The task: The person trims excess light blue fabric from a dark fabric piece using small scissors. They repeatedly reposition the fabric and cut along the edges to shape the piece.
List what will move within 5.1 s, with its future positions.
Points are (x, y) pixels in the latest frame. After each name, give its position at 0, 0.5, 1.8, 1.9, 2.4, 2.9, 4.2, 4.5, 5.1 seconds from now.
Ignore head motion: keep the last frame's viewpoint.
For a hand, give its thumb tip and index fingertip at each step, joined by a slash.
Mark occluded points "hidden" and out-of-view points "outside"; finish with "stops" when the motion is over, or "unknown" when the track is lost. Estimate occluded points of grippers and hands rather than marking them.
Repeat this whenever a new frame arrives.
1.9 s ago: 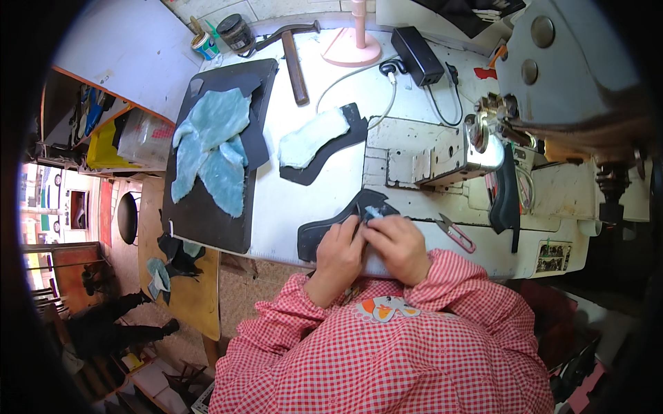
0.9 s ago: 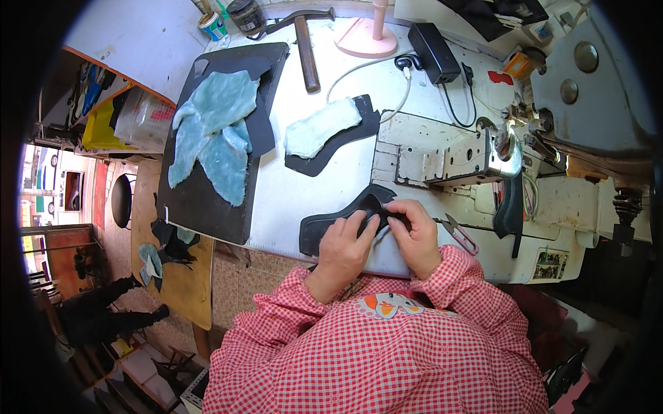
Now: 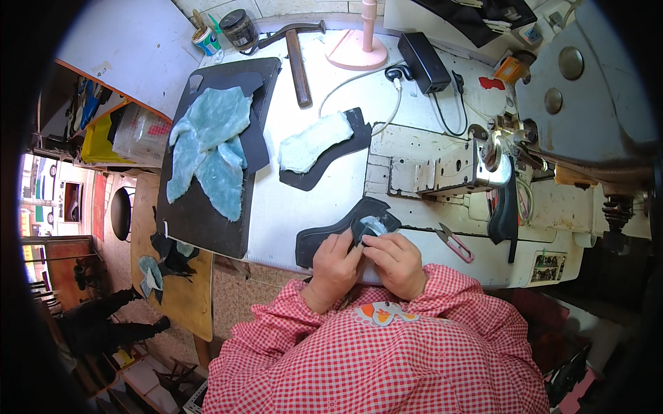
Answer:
dark fabric piece with light blue fleece lining: (371, 226) (369, 228) (369, 249) (368, 250) (361, 258) (373, 245) (408, 228) (428, 253) (459, 244)
curved dark stitched shoe panel: (334, 231) (333, 230) (337, 231) (337, 231) (338, 232) (347, 226) (272, 163) stops
left hand: (360, 252)/(360, 243) (357, 257)/(357, 246) (359, 251)/(365, 231) (357, 258)/(363, 237) (350, 275)/(351, 250) (359, 257)/(358, 232) (398, 218)/(393, 190) (412, 226)/(413, 206) (431, 251)/(445, 255)
right hand: (373, 260)/(366, 248) (370, 267)/(363, 253) (377, 249)/(372, 222) (377, 249)/(372, 222) (377, 248)/(371, 222) (407, 254)/(407, 232) (419, 257)/(424, 227) (435, 245)/(428, 234) (477, 234)/(485, 223)

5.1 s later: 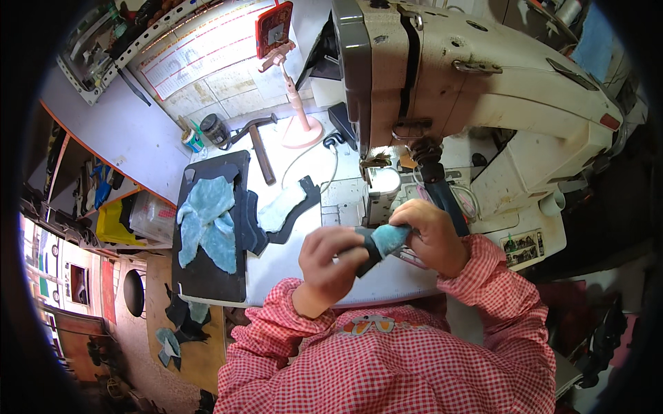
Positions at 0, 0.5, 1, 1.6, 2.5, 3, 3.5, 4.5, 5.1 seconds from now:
dark fabric piece with light blue fleece lining: (381, 244) (368, 258) (357, 259) (366, 252) (344, 254) (371, 264) (370, 267) (330, 262) (325, 257)
left hand: (359, 254)/(364, 251) (345, 262)/(342, 259) (361, 242)/(359, 229) (371, 239)/(367, 207) (352, 248)/(358, 209) (350, 276)/(360, 265) (357, 280)/(365, 267) (306, 250)/(307, 242) (290, 249)/(294, 244)
right hand: (399, 235)/(395, 223) (394, 248)/(397, 246) (372, 262)/(374, 238) (386, 222)/(386, 206) (373, 268)/(381, 205) (369, 256)/(379, 240) (366, 261)/(377, 245) (421, 257)/(421, 245) (409, 260)/(406, 255)

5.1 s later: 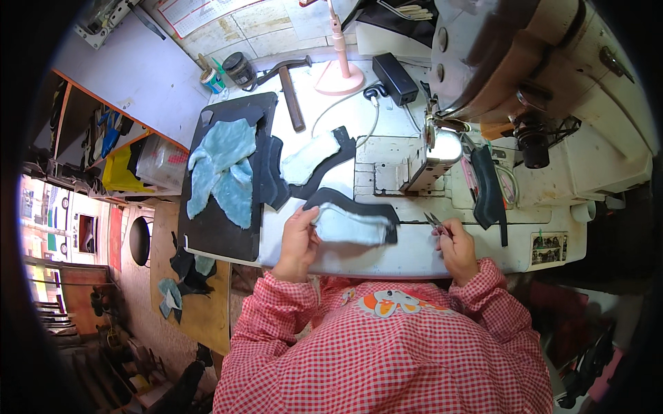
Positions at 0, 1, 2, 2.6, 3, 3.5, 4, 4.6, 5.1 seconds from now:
dark fabric piece with light blue fleece lining: (351, 219) (365, 237) (377, 251) (376, 260) (376, 263) (369, 262) (360, 259) (363, 257) (343, 233)
small pink-handled scissors: (439, 228) (392, 206) (389, 220) (386, 221) (382, 228) (381, 230) (380, 241) (380, 238) (384, 231)
left hand: (313, 207)/(318, 201) (352, 228)/(345, 203) (365, 241)/(364, 232) (364, 246)/(360, 241) (364, 251)/(362, 246) (361, 248)/(356, 239) (359, 245)/(348, 227) (363, 245)/(351, 221) (324, 223)/(327, 210)
right hand: (442, 236)/(439, 231) (379, 225)/(377, 224) (378, 238)/(374, 235) (381, 241)/(377, 241) (376, 246)/(371, 245) (374, 242)/(371, 241) (381, 255)/(386, 232) (380, 248)/(388, 233) (372, 246)/(366, 231)

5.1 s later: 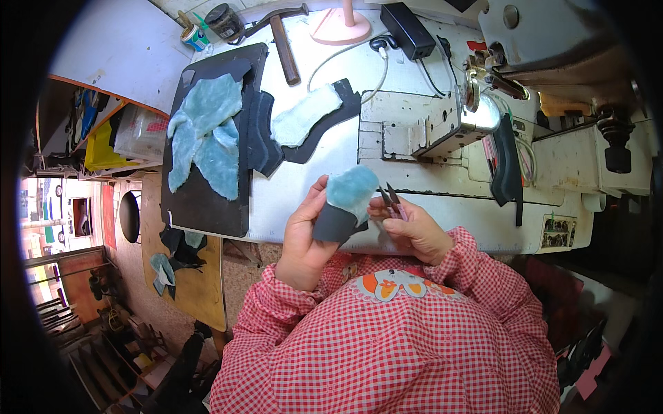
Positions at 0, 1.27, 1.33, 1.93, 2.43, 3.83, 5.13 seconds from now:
dark fabric piece with light blue fleece lining: (346, 204) (372, 219) (374, 219) (379, 230) (382, 222) (406, 250) (423, 238)
small pink-handled scissors: (395, 204) (427, 195) (427, 195) (406, 215) (430, 213) (431, 219) (448, 203)
left hand: (324, 192)/(326, 177) (365, 217)/(364, 209) (361, 212)/(362, 205) (383, 221)/(368, 180) (370, 206)/(359, 183) (403, 225)/(404, 211) (418, 208)/(418, 181)
right hand: (380, 220)/(372, 201) (398, 211)/(388, 208) (400, 209)/(395, 194) (386, 227)/(385, 199) (400, 219)/(406, 198) (428, 234)/(437, 202) (447, 220)/(458, 189)

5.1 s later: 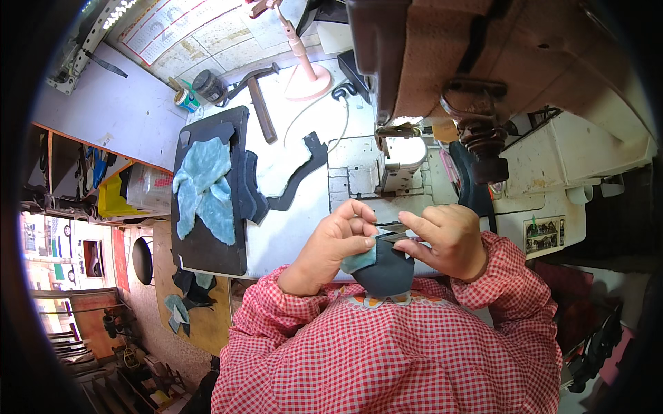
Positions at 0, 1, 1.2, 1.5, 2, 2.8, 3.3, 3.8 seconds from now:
right hand: (400, 246)/(405, 219) (391, 243)/(397, 223) (393, 245)/(401, 220) (390, 246)/(399, 219) (394, 249)/(399, 219) (392, 242)/(397, 221) (392, 250)/(398, 224) (389, 252)/(391, 230)

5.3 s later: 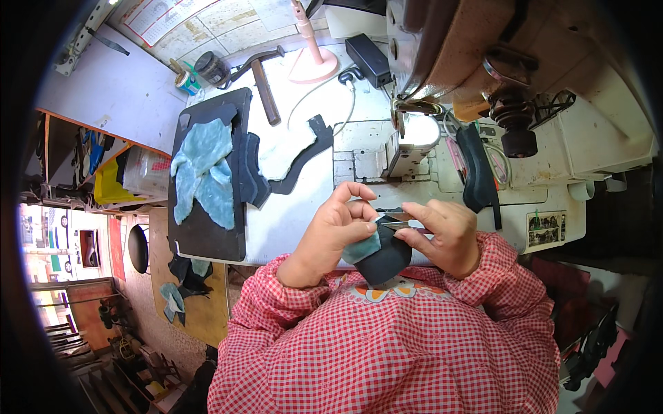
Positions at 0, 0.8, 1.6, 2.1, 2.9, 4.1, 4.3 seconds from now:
small pink-handled scissors: (401, 221) (400, 224) (397, 223) (398, 222) (414, 220) (416, 236) (402, 231)
right hand: (399, 234)/(408, 208) (400, 238)/(409, 211) (401, 237)/(406, 208) (402, 236)/(406, 207) (400, 236)/(401, 206) (392, 243)/(403, 228) (392, 245)/(407, 224)

